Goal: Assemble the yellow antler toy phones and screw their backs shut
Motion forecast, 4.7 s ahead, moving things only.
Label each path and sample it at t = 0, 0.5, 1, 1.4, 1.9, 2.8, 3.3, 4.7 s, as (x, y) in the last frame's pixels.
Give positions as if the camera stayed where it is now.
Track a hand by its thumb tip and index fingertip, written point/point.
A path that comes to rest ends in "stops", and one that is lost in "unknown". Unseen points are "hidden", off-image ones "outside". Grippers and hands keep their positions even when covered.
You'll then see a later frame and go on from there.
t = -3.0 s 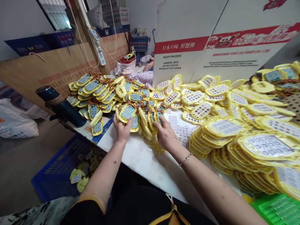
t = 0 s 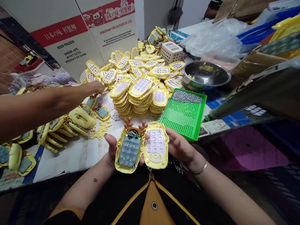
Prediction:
yellow antler phone back shell with circuit board: (129, 149) (133, 139) (136, 131) (140, 134) (143, 135) (145, 133) (136, 127) (142, 138)
yellow phone front cover with lilac keypad: (156, 146) (157, 133) (142, 133) (144, 135) (146, 136) (144, 136) (134, 131) (143, 141)
right hand: (176, 143)/(157, 127) (165, 139)/(151, 125) (138, 146)/(137, 123) (139, 146)/(137, 121) (139, 150)/(134, 139) (149, 136)/(144, 129) (143, 139)/(141, 128) (148, 140)/(149, 139)

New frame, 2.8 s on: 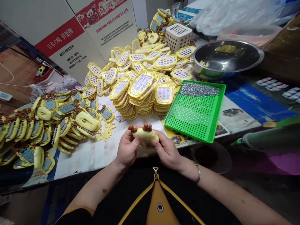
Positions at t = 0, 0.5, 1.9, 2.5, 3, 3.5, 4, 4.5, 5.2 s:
yellow antler phone back shell with circuit board: (146, 137) (136, 131) (145, 140) (147, 144) (150, 145) (161, 141) (158, 135) (157, 135) (157, 144)
yellow phone front cover with lilac keypad: (146, 140) (135, 134) (146, 144) (147, 146) (150, 147) (161, 142) (158, 136) (157, 136) (158, 145)
electric screwdriver: (273, 139) (273, 139) (273, 139) (273, 139) (273, 139) outside (298, 90) (281, 93) (213, 125)
left hand: (142, 134)/(141, 128) (122, 126)/(129, 123) (142, 147)/(142, 137) (146, 152)/(145, 137) (152, 153)/(154, 143) (165, 138)/(166, 135) (159, 131)/(161, 128) (159, 133)/(161, 128) (164, 141)/(163, 133)
right hand: (151, 141)/(145, 131) (143, 144)/(142, 131) (151, 143)/(153, 141) (153, 146)/(154, 143) (156, 154)/(159, 145) (256, 124)/(255, 108) (218, 108)/(224, 99) (210, 109)/(214, 101) (184, 135)/(186, 120)

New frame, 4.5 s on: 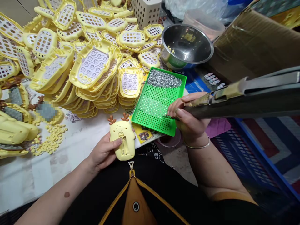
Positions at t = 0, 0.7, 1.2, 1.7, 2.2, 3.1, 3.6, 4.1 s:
yellow antler phone back shell with circuit board: (122, 139) (124, 150) (122, 151) (122, 151) (123, 149) (119, 154) (117, 157) (118, 158)
yellow phone front cover with lilac keypad: (122, 141) (124, 151) (122, 152) (122, 152) (123, 150) (120, 156) (117, 159) (118, 159)
electric screwdriver: (244, 100) hidden (198, 136) hidden (282, 108) (243, 148) hidden hidden
left hand: (124, 139)/(128, 129) (130, 148)/(130, 135) (127, 149)/(130, 135) (128, 148)/(129, 135) (128, 145)/(128, 135) (126, 152)/(125, 141) (124, 156)/(125, 142) (123, 154)/(125, 139)
right hand: (177, 111)/(180, 101) (150, 166)/(153, 146) (119, 151)/(124, 141) (138, 163)/(140, 148) (179, 115)/(188, 106) (177, 137)/(190, 130) (97, 168)/(92, 162) unknown

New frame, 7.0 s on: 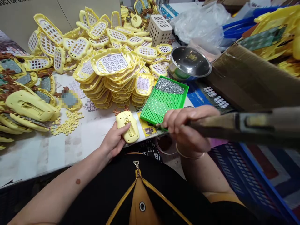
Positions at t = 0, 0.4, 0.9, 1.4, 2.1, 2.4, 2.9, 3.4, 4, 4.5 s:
yellow antler phone back shell with circuit board: (127, 127) (127, 128) (127, 128) (129, 126) (132, 127) (132, 126) (133, 127) (94, 136) (113, 131) (61, 153)
yellow phone front cover with lilac keypad: (127, 128) (127, 129) (127, 129) (130, 128) (132, 128) (132, 128) (133, 129) (95, 134) (113, 132) (61, 155)
electric screwdriver: (246, 127) (242, 96) (230, 95) (205, 138) (150, 164) (145, 165) (182, 168) (245, 141) stops
left hand: (132, 125)/(128, 117) (132, 124)/(128, 117) (131, 124)/(128, 117) (130, 124)/(126, 119) (129, 124)/(126, 120) (129, 124)/(126, 120) (131, 126)/(127, 121) (94, 122)/(99, 136) (87, 131)/(105, 124) (21, 176)/(32, 159)
right hand: (175, 129)/(185, 122) (180, 105)/(185, 100) (175, 106)/(181, 99) (168, 135)/(177, 126) (128, 154)/(124, 149) (120, 154)/(119, 156) (138, 155)/(142, 146) unknown

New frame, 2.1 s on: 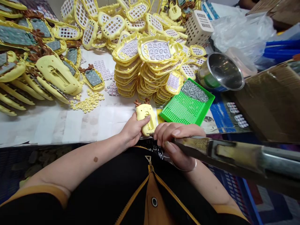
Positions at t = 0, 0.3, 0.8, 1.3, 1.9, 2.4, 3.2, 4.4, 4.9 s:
yellow antler phone back shell with circuit board: (146, 120) (147, 120) (148, 120) (108, 117) (130, 118) (84, 124) outside outside outside
yellow phone front cover with lilac keypad: (146, 121) (147, 121) (148, 121) (109, 116) (130, 119) (84, 125) outside outside outside
electric screwdriver: (239, 159) (224, 160) hidden outside stops
yellow antler phone back shell with circuit board: hidden hidden hidden hidden hidden hidden (13, 81) (108, 116) (99, 110)
yellow phone front cover with lilac keypad: (157, 50) (157, 50) (157, 50) (157, 50) (157, 50) (157, 50) (157, 50) (152, 48) (146, 72)
left hand: (150, 116)/(147, 111) (150, 116)/(147, 111) (154, 119)/(149, 112) (125, 104)/(123, 120) (125, 110)/(133, 109) (56, 137)/(62, 124) outside (94, 104)/(112, 105) (80, 102)/(109, 82)
right hand: (166, 145)/(176, 138) (152, 143)/(160, 143) (181, 148)/(194, 140) unknown

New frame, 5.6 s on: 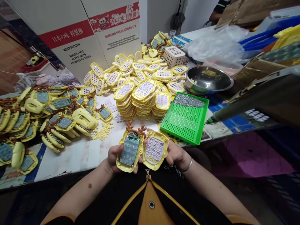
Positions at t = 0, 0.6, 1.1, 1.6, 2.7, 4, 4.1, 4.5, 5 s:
yellow antler phone back shell with circuit board: (130, 151) (129, 131) (136, 133) (134, 140) (138, 143) (138, 137) (146, 140) (153, 140) (151, 140)
yellow phone front cover with lilac keypad: (155, 150) (139, 137) (141, 134) (141, 139) (141, 144) (139, 139) (146, 143) (153, 143) (150, 142)
left hand: (125, 146)/(146, 140) (137, 136)/(135, 122) (140, 132)/(139, 124) (144, 132)/(139, 126) (140, 133)/(143, 131) (142, 136)/(141, 130) (150, 145)/(148, 137) (147, 146)/(149, 137) (149, 144)/(153, 136)
right hand: (170, 163)/(144, 134) (142, 140)/(137, 126) (139, 144)/(137, 123) (139, 147)/(136, 124) (146, 138)/(139, 136) (147, 141)/(147, 129) (149, 144)/(148, 130) (155, 143)/(155, 136) (154, 140)/(154, 132)

